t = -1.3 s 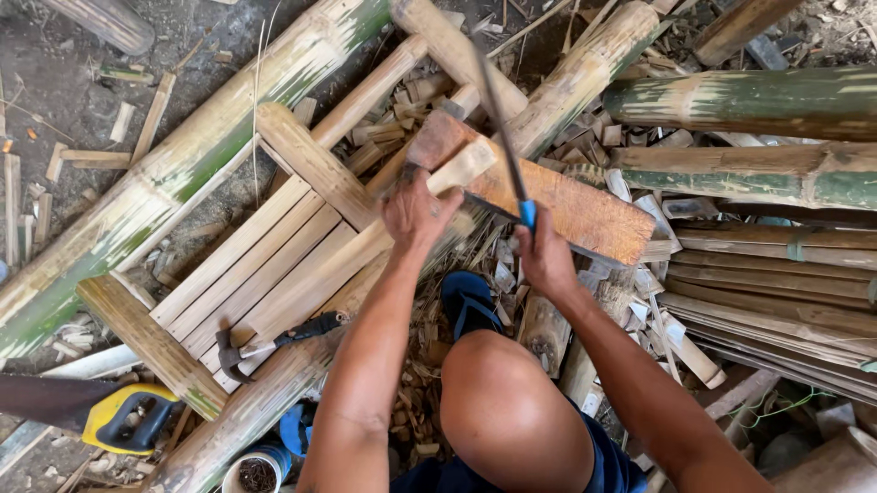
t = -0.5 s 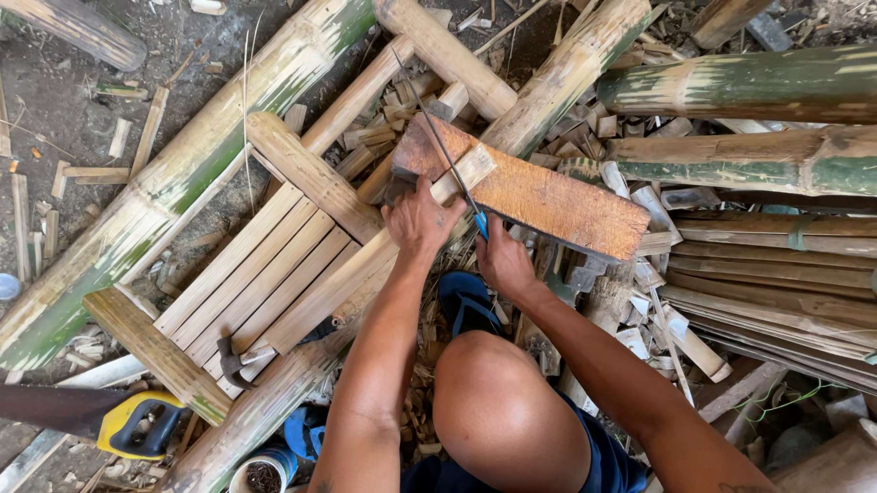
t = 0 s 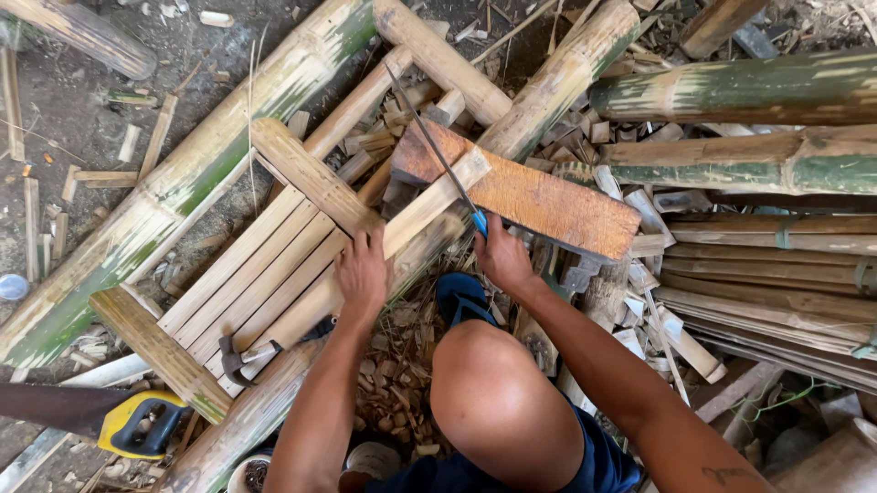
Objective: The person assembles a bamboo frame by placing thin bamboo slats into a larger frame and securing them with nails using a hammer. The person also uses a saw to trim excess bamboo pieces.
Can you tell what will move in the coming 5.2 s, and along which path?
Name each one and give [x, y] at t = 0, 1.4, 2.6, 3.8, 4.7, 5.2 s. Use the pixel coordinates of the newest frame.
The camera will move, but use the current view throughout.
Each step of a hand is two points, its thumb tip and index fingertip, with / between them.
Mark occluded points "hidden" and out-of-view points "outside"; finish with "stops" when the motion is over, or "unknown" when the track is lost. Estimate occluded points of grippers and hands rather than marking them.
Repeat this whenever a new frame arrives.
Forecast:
machete with blue-taped handle: [447, 167] [488, 135] [500, 173] [474, 167] stops
flat bamboo slat: [367, 255] [451, 233] [465, 260] [210, 273] [215, 258] [216, 255]
thin bamboo sliver: [251, 123] [251, 123] [251, 123] [251, 123] [186, 72] hidden
left hand: [404, 253]/[379, 218] [453, 252]/[460, 225] [466, 274]/[461, 279] [219, 245]/[201, 228] [206, 238]/[193, 224] [212, 241]/[202, 224]
right hand: [477, 235]/[489, 220] [503, 203]/[515, 194] [509, 225]/[526, 225] [278, 229]/[266, 211] [184, 147]/[193, 154] [244, 206]/[224, 187]

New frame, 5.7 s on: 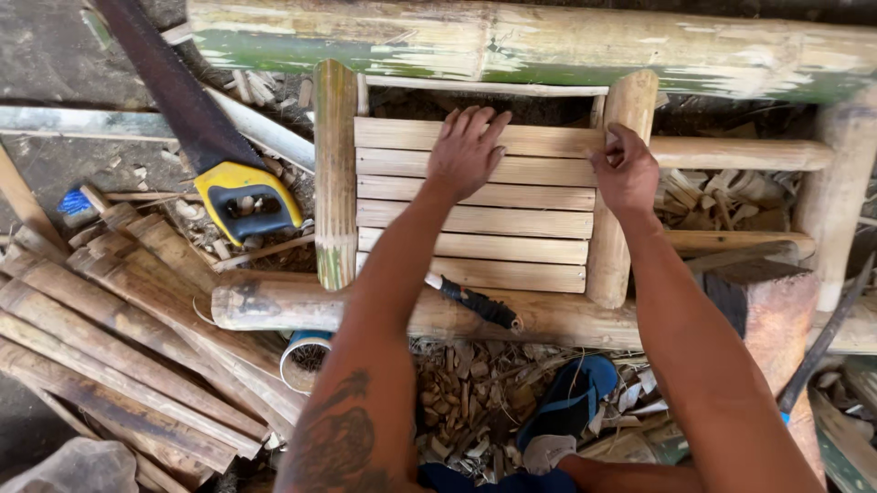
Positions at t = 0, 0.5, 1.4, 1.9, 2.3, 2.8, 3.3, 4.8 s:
claw hammer with taped handle: [441, 283] [411, 261] [368, 301] [538, 234] [691, 224] [673, 210] [682, 198] [376, 278]
flat bamboo slat: [480, 138] [494, 119] stops
left hand: [504, 146]/[505, 112] [315, 314]/[313, 312] [320, 327]/[325, 322] [464, 179]/[470, 175] [648, 127]/[652, 121] [642, 147]/[643, 143] [610, 144]/[633, 122] [342, 335]/[344, 335]
right hand: [590, 153]/[609, 128] [411, 280]/[421, 269] [368, 325]/[378, 317] [528, 257]/[533, 241] [687, 242]/[700, 222] [680, 226]/[677, 222] [685, 224]/[679, 223] [376, 301]/[390, 297]

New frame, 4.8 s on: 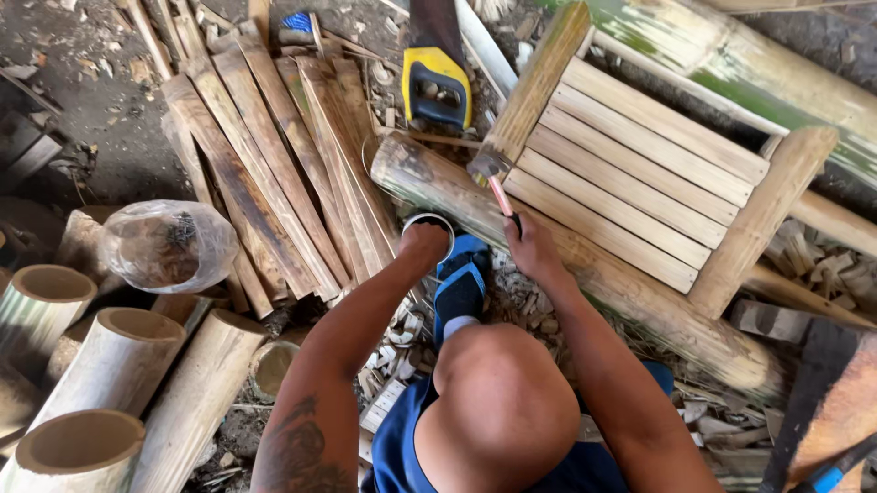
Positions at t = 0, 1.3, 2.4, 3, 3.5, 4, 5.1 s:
claw hammer with taped handle: [506, 205] [628, 109] [665, 147] [657, 123] [627, 98] [599, 178] [605, 189]
left hand: [438, 244]/[437, 247] [585, 51]/[587, 49] [620, 140]/[625, 93] [611, 140]/[621, 98] [611, 131]/[619, 96] [486, 173]/[489, 160] [365, 256]/[352, 251]
right hand: [506, 220]/[514, 225] [626, 110]/[621, 112] [646, 126]/[640, 125] [640, 111]/[642, 106] [623, 120]/[632, 119] [585, 183]/[596, 167] [423, 242]/[418, 230]

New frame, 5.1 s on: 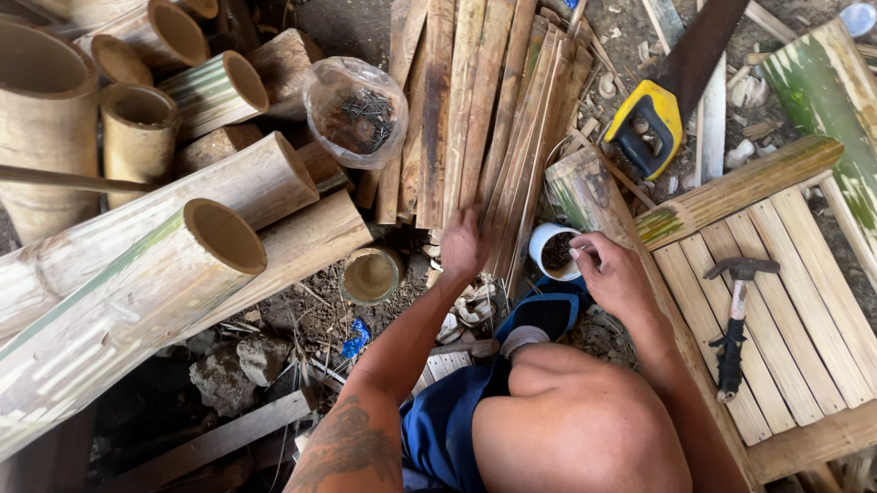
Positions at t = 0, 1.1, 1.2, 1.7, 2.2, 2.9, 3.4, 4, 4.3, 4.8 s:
flat bamboo slat: [518, 151] [506, 141] [509, 141] [504, 132] [758, 178] outside outside [861, 323] [867, 325] outside
left hand: [480, 224]/[470, 212] [480, 217]/[473, 199] [487, 222]/[475, 204] [494, 171]/[481, 162] [614, 218]/[621, 192] [852, 299]/outside [864, 305]/outside outside outside outside
right hand: [575, 253]/[575, 239] [572, 255]/[572, 244] [572, 256]/[572, 244] [573, 260]/[574, 250] [668, 242]/[673, 227] outside outside/[875, 369] [840, 357]/[849, 355] [837, 352]/[833, 351] outside

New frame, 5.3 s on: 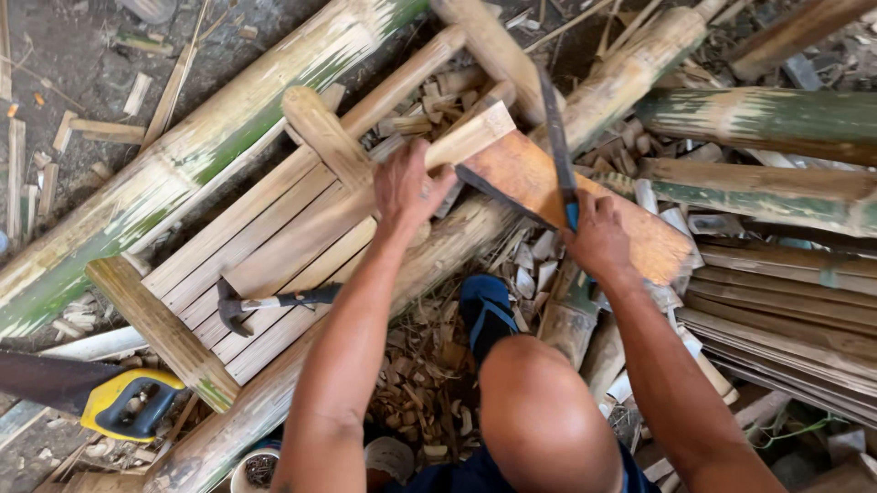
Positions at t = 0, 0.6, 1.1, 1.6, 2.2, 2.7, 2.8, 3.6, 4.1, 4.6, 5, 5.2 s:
machete with blue-taped handle: [562, 157] [512, 172] [488, 172] [534, 124] [538, 102] [500, 138] [504, 142] [539, 120] [544, 148] [527, 181] stops
flat bamboo slat: [367, 200] [427, 239] [427, 243] [491, 237] [499, 223] [483, 263] [481, 265] [477, 241] [441, 261] [206, 262] [151, 230] [156, 228]
left hand: [447, 171]/[424, 152] [509, 203]/[481, 181] [504, 213]/[473, 185] [477, 272]/[472, 263] [487, 273]/[479, 254] [485, 277]/[481, 267] [486, 273]/[485, 267] [466, 268]/[465, 262] [465, 266]/[445, 232] [248, 251]/[226, 221] [191, 228]/[171, 202] [174, 267]/[139, 240]
right hand: [562, 234]/[580, 193] [542, 243]/[550, 219] [530, 245]/[539, 225] [543, 217]/[554, 205] [552, 199]/[565, 184] [530, 210]/[550, 203] [531, 205]/[549, 187] [541, 219]/[558, 218] [556, 233]/[579, 206] [374, 221]/[367, 200] [245, 214]/[235, 183] [254, 216]/[237, 182]

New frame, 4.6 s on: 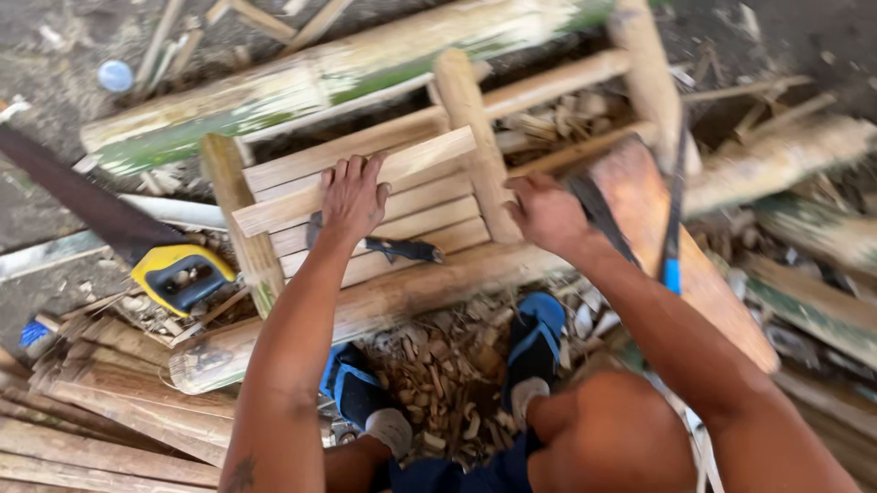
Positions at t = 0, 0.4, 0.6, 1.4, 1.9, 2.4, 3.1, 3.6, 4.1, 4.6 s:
claw hammer with taped handle: [370, 244] [370, 244] [370, 244] [370, 244] [370, 244] [370, 244] [327, 288] [293, 354] [304, 339] [423, 203]
flat bamboo slat: [356, 182] [328, 147] [337, 147] [343, 153] [342, 151] [337, 150] [332, 143] stops
left hand: [388, 188]/[383, 155] [336, 148]/[332, 119] [308, 175]/[291, 141] [302, 181]/[285, 155] [296, 161]/[291, 138] [294, 158]/[288, 136] [217, 385]/[216, 380] [280, 405]/[286, 403] [258, 401]/[262, 398] [347, 178]/[350, 172]
right hand: [509, 208]/[510, 187] [386, 155]/[390, 125] [391, 160]/[392, 125] [380, 160]/[378, 130] [385, 159]/[383, 127] [382, 157]/[382, 126] [322, 305]/[324, 290] [283, 375]/[289, 362] [300, 361]/[306, 352] [407, 229]/[411, 202]

